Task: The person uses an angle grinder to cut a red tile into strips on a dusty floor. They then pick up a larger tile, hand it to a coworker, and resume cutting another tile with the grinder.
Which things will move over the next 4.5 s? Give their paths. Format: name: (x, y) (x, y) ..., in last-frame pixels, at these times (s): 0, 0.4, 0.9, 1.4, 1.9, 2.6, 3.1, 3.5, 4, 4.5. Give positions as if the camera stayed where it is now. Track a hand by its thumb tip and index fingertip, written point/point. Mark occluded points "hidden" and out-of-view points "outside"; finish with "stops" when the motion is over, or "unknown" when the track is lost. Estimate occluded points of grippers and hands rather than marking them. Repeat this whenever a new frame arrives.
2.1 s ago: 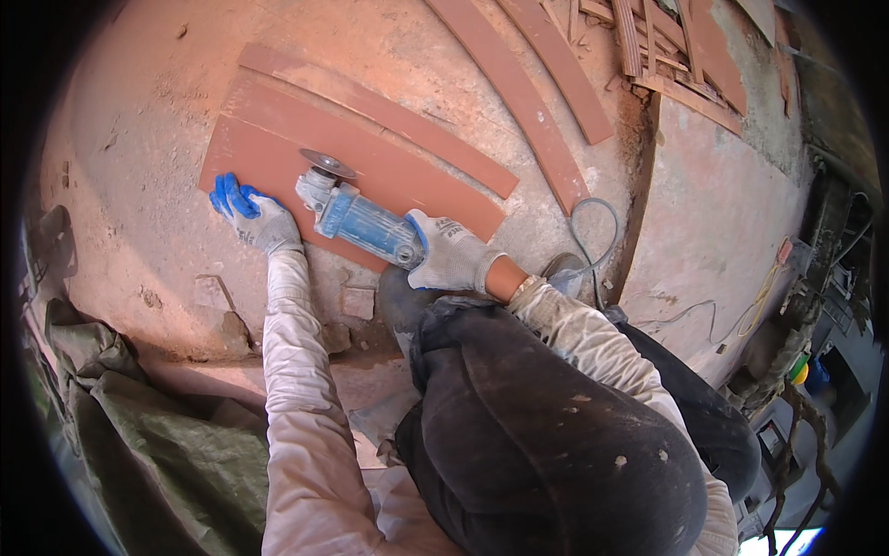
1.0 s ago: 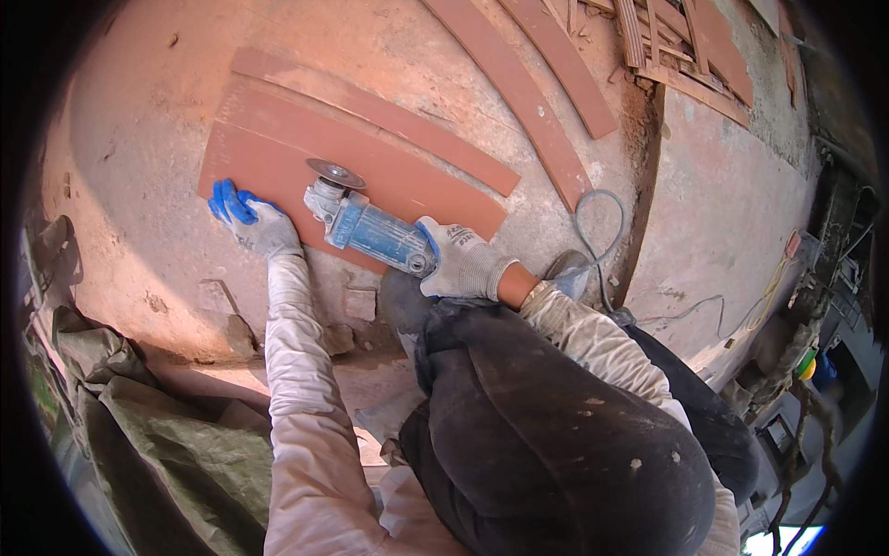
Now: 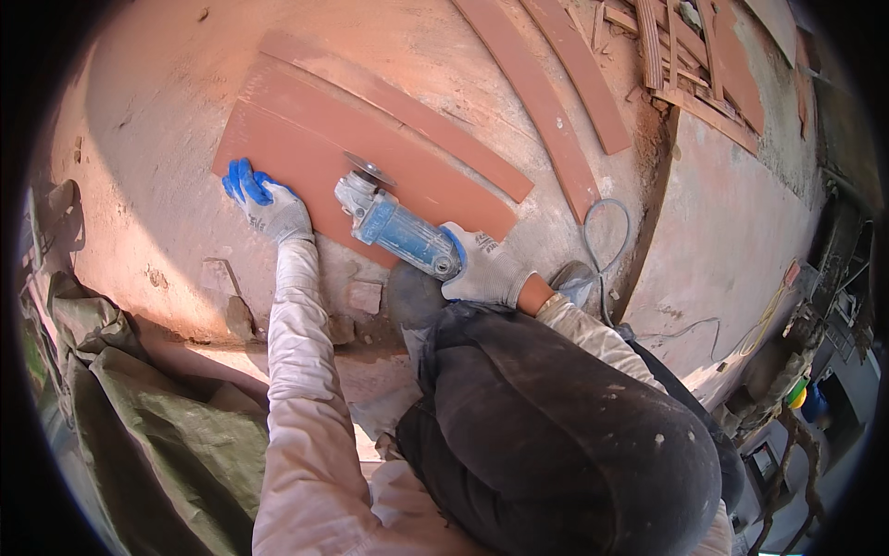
blue angle grinder: (394, 228) (382, 203) (443, 129) (405, 209) (403, 214) (405, 213) (409, 216) (412, 217) (422, 220) (428, 221)
left hand: (260, 174)/(246, 158) (267, 173)/(249, 155) (288, 161)/(260, 147) (397, 218)/(331, 184) (394, 227)/(335, 188) (396, 225)/(334, 184) (390, 224)/(334, 184) stops
right hand: (445, 285)/(441, 235) (439, 268)/(423, 214) (511, 230)/(487, 170) (465, 269)/(458, 224) (458, 271)/(454, 232) (459, 268)/(451, 219) (462, 273)/(457, 224) (465, 266)/(463, 229) (470, 272)/(468, 230) (473, 280)/(470, 220)

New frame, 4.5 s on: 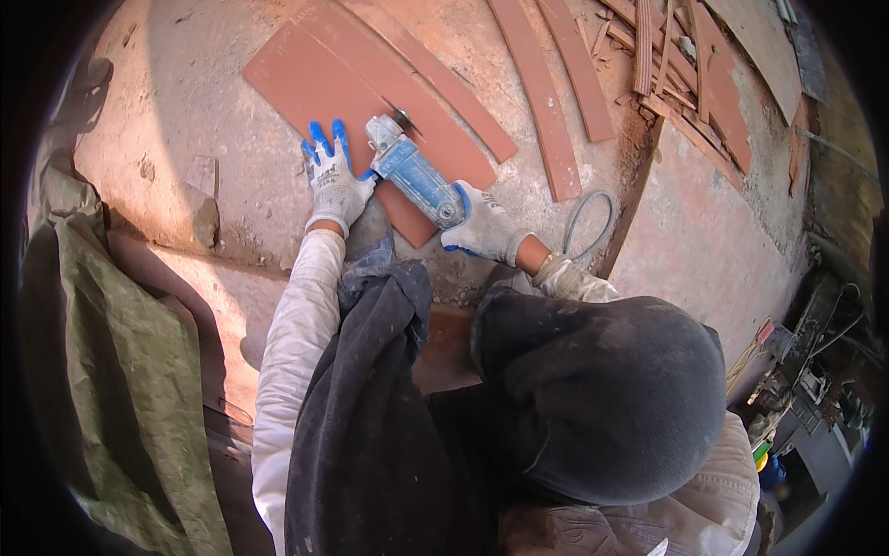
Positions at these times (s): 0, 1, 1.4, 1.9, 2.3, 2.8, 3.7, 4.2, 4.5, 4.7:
blue angle grinder: (413, 174) (414, 180) (399, 162) (392, 155) (388, 150) (395, 161) (407, 175) (413, 181) stops
right hand: (442, 238)/(452, 186) (446, 248)/(457, 196) (430, 227)/(441, 186) (422, 219)/(432, 174) (416, 216)/(429, 174) (421, 227)/(432, 183) (436, 242)/(447, 192) (442, 248)/(456, 198) stops

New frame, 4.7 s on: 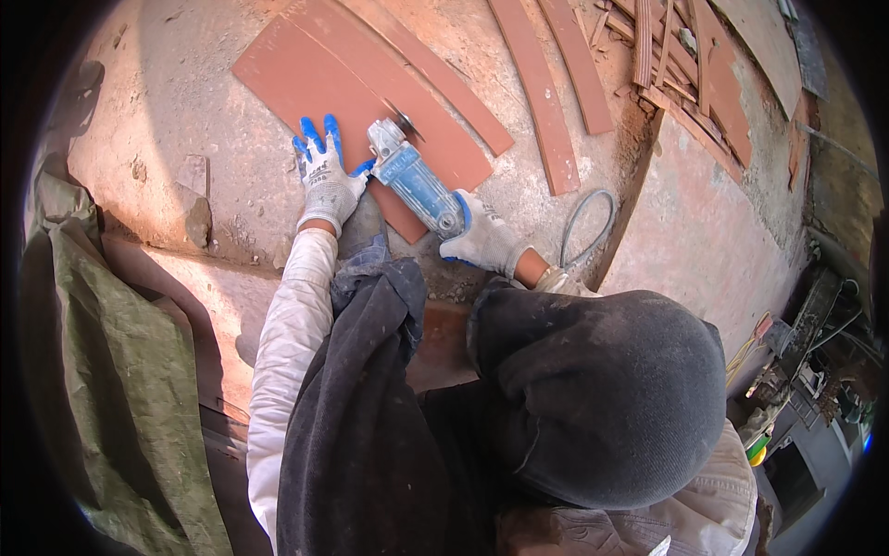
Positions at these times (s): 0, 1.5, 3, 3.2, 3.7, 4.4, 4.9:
blue angle grinder: (413, 181) (428, 196) (444, 211) (448, 213) (451, 217) (461, 225) (471, 233)
right hand: (443, 248)/(453, 198) (460, 260)/(465, 215) (475, 273)/(479, 231) (478, 276)/(483, 233) (481, 280)/(485, 235) (490, 290)/(494, 241) (497, 295)/(502, 241)

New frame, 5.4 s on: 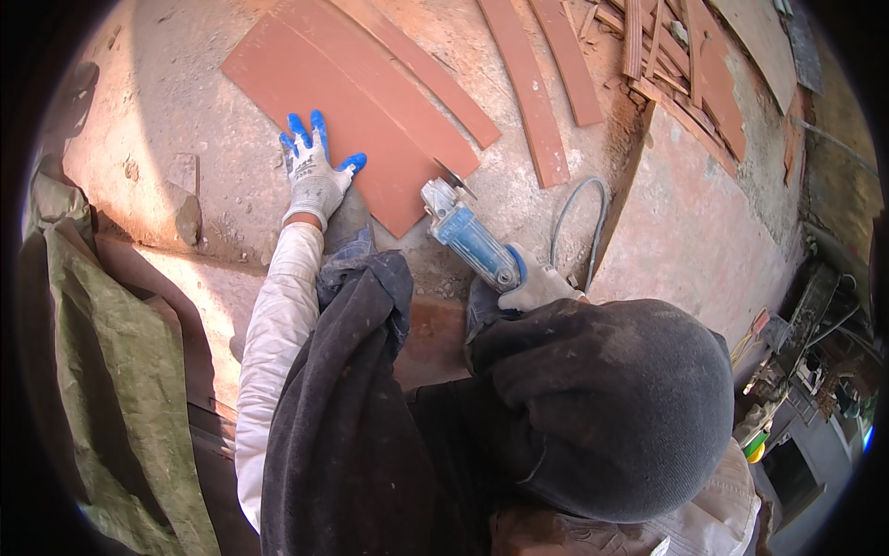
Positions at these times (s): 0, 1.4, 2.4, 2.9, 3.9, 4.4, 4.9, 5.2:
blue angle grinder: (468, 238) (435, 203) (383, 146) (343, 105) (283, 55) (285, 55) (301, 70) (309, 77)
right hand: (498, 303)/(500, 253) (471, 268)/(471, 225) (411, 208)/(417, 171) (369, 160)/(377, 135) (304, 96)/(318, 80) (305, 100)/(322, 84) (323, 115)/(341, 92) (334, 125)/(351, 99)

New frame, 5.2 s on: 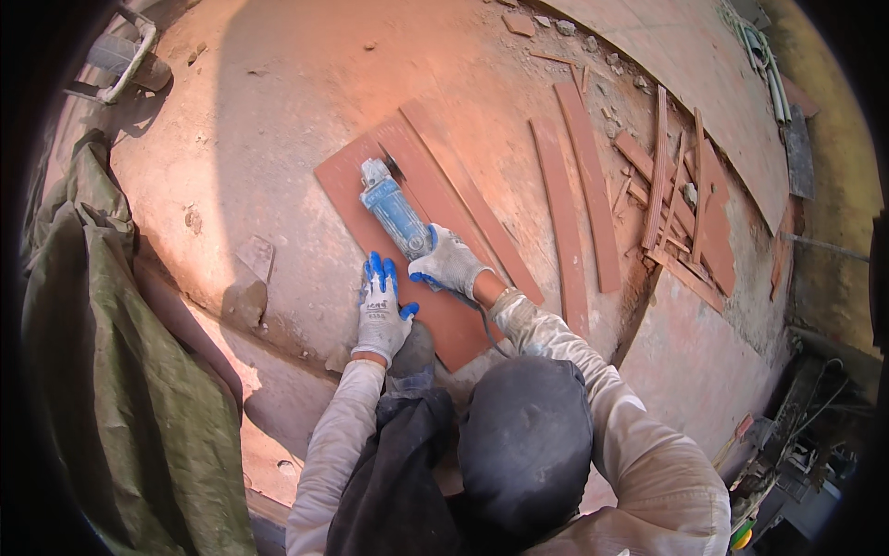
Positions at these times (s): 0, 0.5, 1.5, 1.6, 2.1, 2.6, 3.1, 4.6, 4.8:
blue angle grinder: (393, 211) (405, 231) (429, 270) (430, 272) (439, 289) (446, 296) (452, 304) (475, 341) (482, 349)
right hand: (413, 269)/(424, 239) (426, 290)/(439, 249) (451, 331)/(464, 286) (453, 335)/(465, 290) (460, 349)/(473, 305) (463, 353)/(476, 310) (470, 361)/(483, 316) (492, 398)/(502, 357) (499, 403)/(504, 366)

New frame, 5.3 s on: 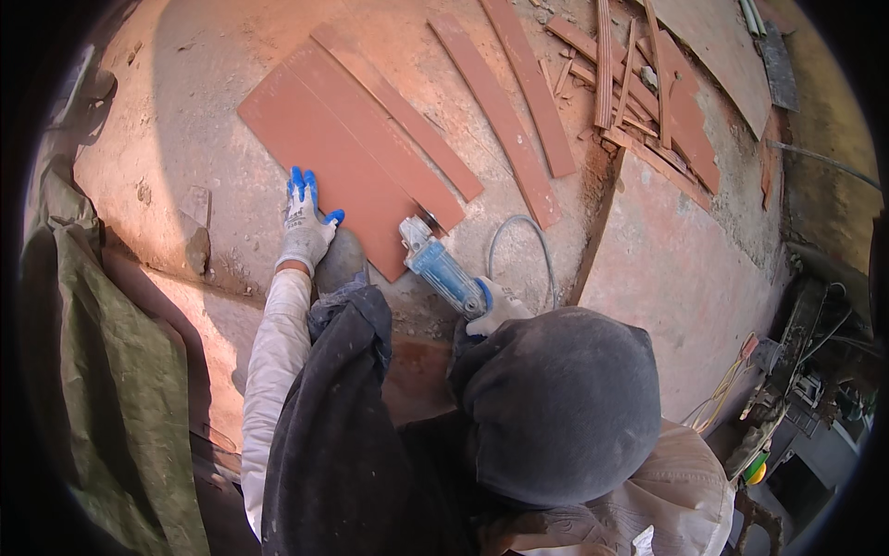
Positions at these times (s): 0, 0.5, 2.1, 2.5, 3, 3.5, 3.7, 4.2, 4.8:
blue angle grinder: (440, 270) (449, 277) (458, 252) (535, 136) (540, 133) (641, 207) (657, 234) (612, 222) (647, 257)
left hand: (335, 215)/(306, 168) (334, 214)/(305, 168) (337, 216)/(311, 172) (443, 301)/(429, 226) (490, 267)/(473, 219) (565, 295)/(576, 261) (574, 318)/(587, 279) (534, 317)/(540, 271) (506, 303)/(507, 261)
right hand: (468, 325)/(468, 289) (476, 331)/(473, 297) (472, 318)/(473, 280) (497, 224)/(505, 180) (518, 205)/(497, 182) (604, 260)/(603, 230) (619, 280)/(620, 253) (575, 282)/(580, 260) (617, 280)/(623, 275)

